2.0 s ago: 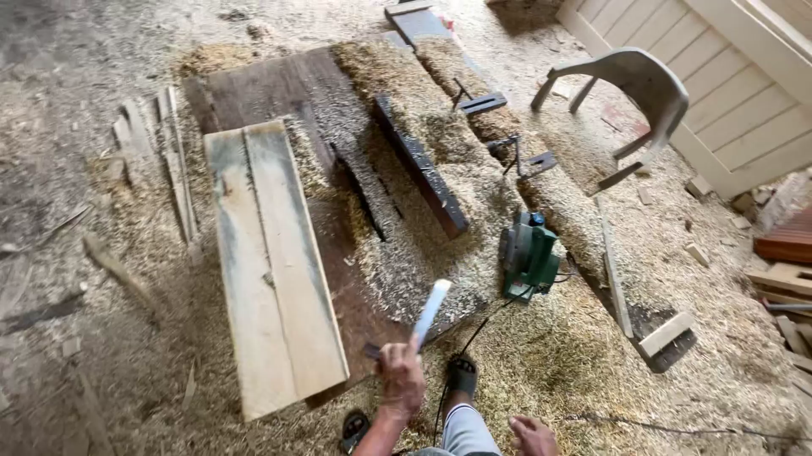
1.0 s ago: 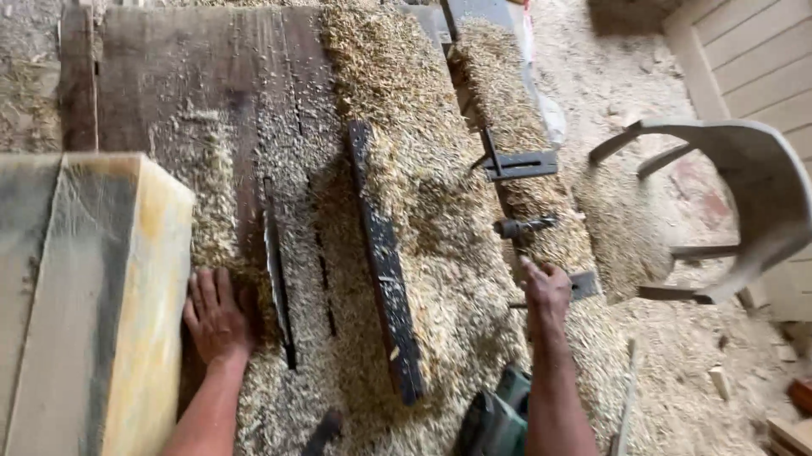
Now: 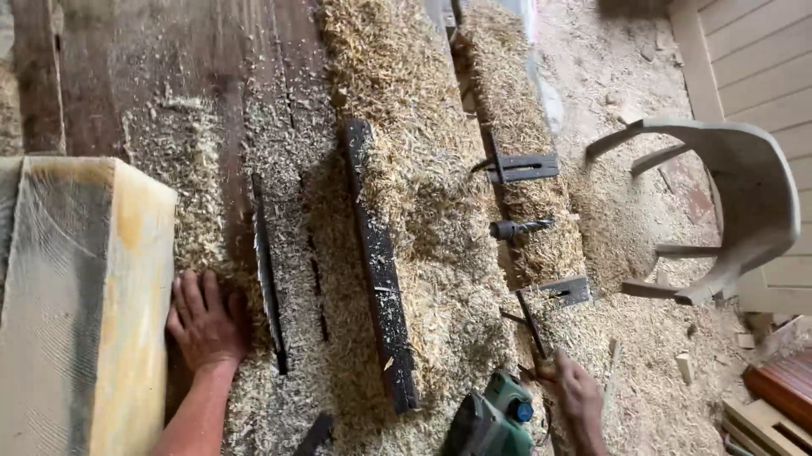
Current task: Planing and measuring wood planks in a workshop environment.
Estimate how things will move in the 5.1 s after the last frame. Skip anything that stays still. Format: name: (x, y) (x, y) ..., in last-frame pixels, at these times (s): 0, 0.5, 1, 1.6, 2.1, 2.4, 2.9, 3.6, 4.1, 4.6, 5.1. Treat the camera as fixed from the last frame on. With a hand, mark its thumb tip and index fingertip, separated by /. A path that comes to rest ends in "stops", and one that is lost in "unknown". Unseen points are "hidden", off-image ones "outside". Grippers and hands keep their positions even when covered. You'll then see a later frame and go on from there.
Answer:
metal try square: (315, 436) (315, 436) (315, 436) (315, 436) (315, 436) (315, 436) (315, 436) (315, 436) (315, 436) (315, 436) (295, 437)
left hand: (235, 294)/(208, 271) (233, 295)/(205, 269) (232, 294)/(203, 271) (229, 293)/(201, 269) (230, 295)/(200, 272) (228, 294)/(199, 271) (230, 295)/(202, 271) (231, 292)/(202, 268) (232, 296)/(203, 271) (232, 296)/(201, 273) outside/(188, 415)
right hand: (564, 354)/(547, 369) (541, 324)/(532, 314) (484, 210)/(514, 192) (466, 140)/(467, 147) (486, 171)/(511, 148) (492, 154)/(481, 134) (424, 220)/(438, 179) (489, 236)/(480, 200) (430, 253)/(432, 251) (390, 359)/(396, 351) outside

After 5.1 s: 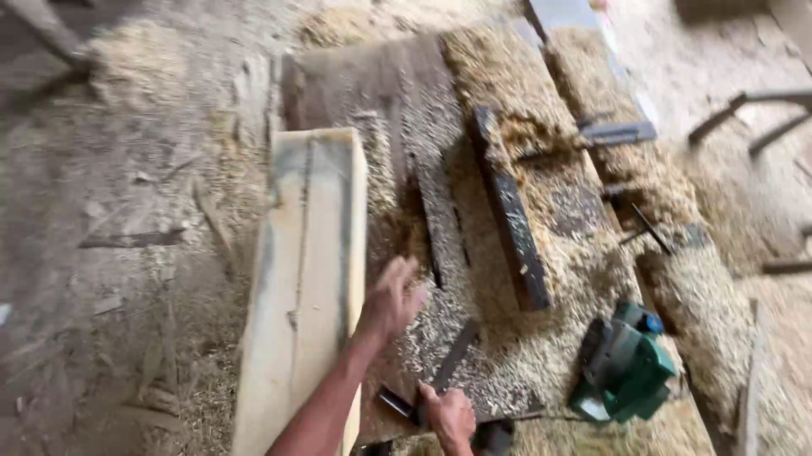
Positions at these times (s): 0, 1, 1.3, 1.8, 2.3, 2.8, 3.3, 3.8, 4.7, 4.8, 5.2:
metal try square: (439, 377) hidden hidden hidden (338, 337) (353, 264) (356, 260) (354, 254) stops
thick pale wood block: (307, 291) (307, 291) (303, 248) (292, 153) stops
right hand: (423, 387)/(443, 400) (329, 385)/(350, 349) (308, 344)/(325, 316) (429, 399)/(433, 386) (409, 440)/(411, 417) (550, 325)/(558, 315) (553, 275)/(549, 268) (667, 246)/(655, 246) (581, 123)/(592, 138) (571, 124)/(587, 129) (577, 107)/(574, 113)

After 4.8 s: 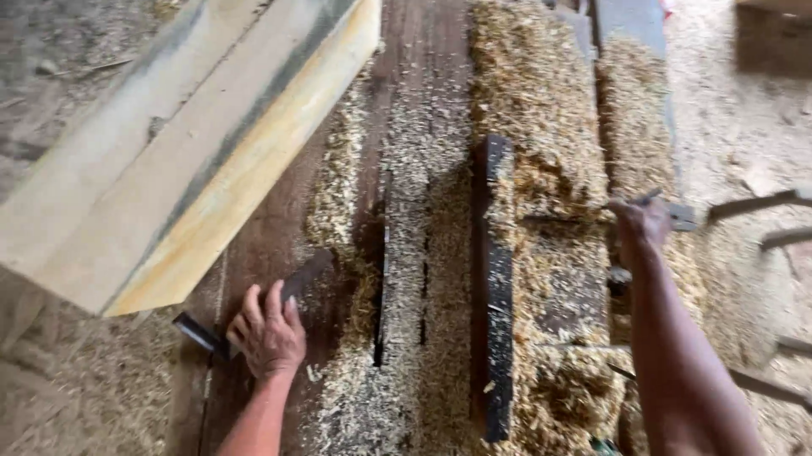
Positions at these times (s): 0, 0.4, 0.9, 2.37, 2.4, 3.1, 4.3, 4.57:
metal try square: (269, 310) (270, 311) (272, 304) (265, 314) (265, 315) (272, 317) (243, 363) (252, 362)
dark wooden saw fence: (496, 289) (496, 289) (496, 289) (496, 289) (496, 289) (496, 289) (484, 310) (484, 316)
left hand: (292, 301)/(279, 282) (291, 305)/(278, 285) (295, 302)/(280, 283) (289, 307)/(274, 288) (290, 307)/(275, 288) (295, 314)/(284, 298) (231, 378)/(226, 360) (251, 372)/(247, 359)
right hand: (614, 199)/(630, 210) (632, 185)/(625, 190) (523, 180)/(510, 165) (442, 279)/(448, 254) (435, 260)/(437, 240) outside/(432, 455) (462, 411)/(497, 401) (458, 402)/(484, 391)

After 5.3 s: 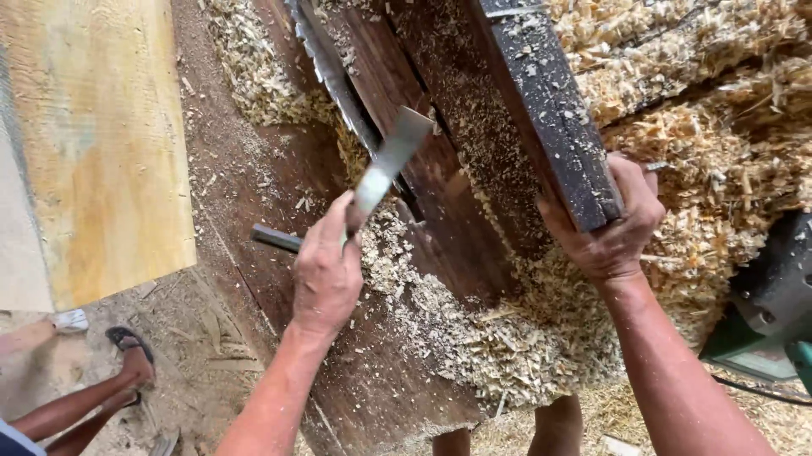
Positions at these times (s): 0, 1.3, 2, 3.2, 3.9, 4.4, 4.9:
metal try square: (362, 203) (377, 172) (380, 170) (401, 165) (403, 170) (416, 176) (404, 184)
dark wooden saw fence: (546, 101) (565, 115) (563, 111) (575, 92) (547, 54) (543, 34) (543, 34)
left hand: (347, 226)/(347, 200) (350, 186)/(355, 178) (371, 187)/(358, 168) (374, 176)/(388, 151) (382, 182)/(398, 158) (382, 184)/(404, 159) (368, 191)/(371, 202)
right hand: (545, 193)/(592, 162) (543, 198)/(588, 168) (543, 196)/(588, 166) (574, 182)/(628, 172) (571, 195)/(634, 165) (432, 178)/(427, 148) (438, 180)/(422, 147)

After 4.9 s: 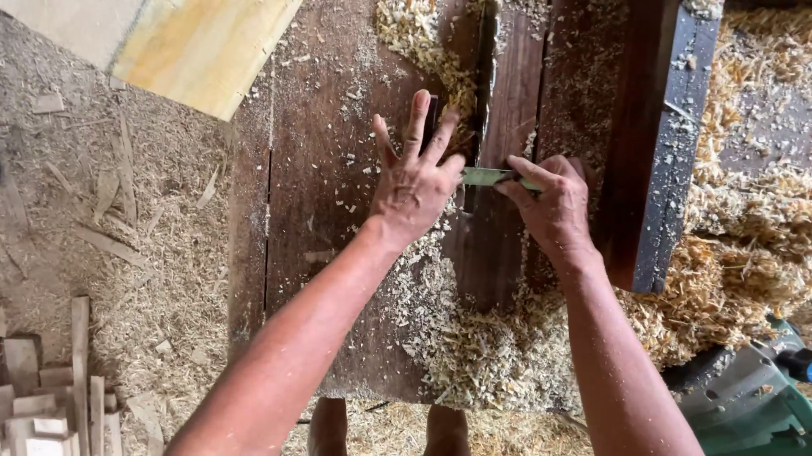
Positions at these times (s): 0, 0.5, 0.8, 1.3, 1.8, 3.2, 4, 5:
dark wooden saw fence: (662, 146) (662, 146) (662, 146) (662, 146) (662, 146) (651, 123) (652, 84) (655, 82)
left hand: (449, 163)/(445, 173) (458, 173)/(466, 168) (460, 176)/(468, 164) (463, 181)/(466, 166) (460, 181)/(467, 166) (458, 182)/(459, 170) (458, 183)/(462, 168) (461, 188)/(463, 171)
right hand: (503, 190)/(511, 158) (503, 191)/(510, 160) (504, 191)/(510, 160) (506, 188)/(508, 161) (623, 265)/(717, 248) (596, 256)/(648, 231) (588, 266)/(642, 245) (588, 263)/(638, 250)

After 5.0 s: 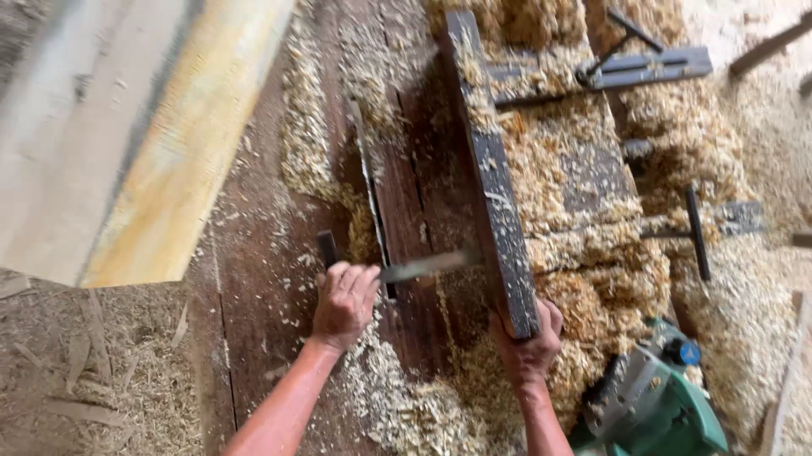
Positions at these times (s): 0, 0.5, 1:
metal try square: (393, 272) (326, 108) outside
dark wooden saw fence: (490, 175) (496, 179) (502, 193)
left hand: (378, 283)/(375, 270) (316, 78)/(319, 87) outside

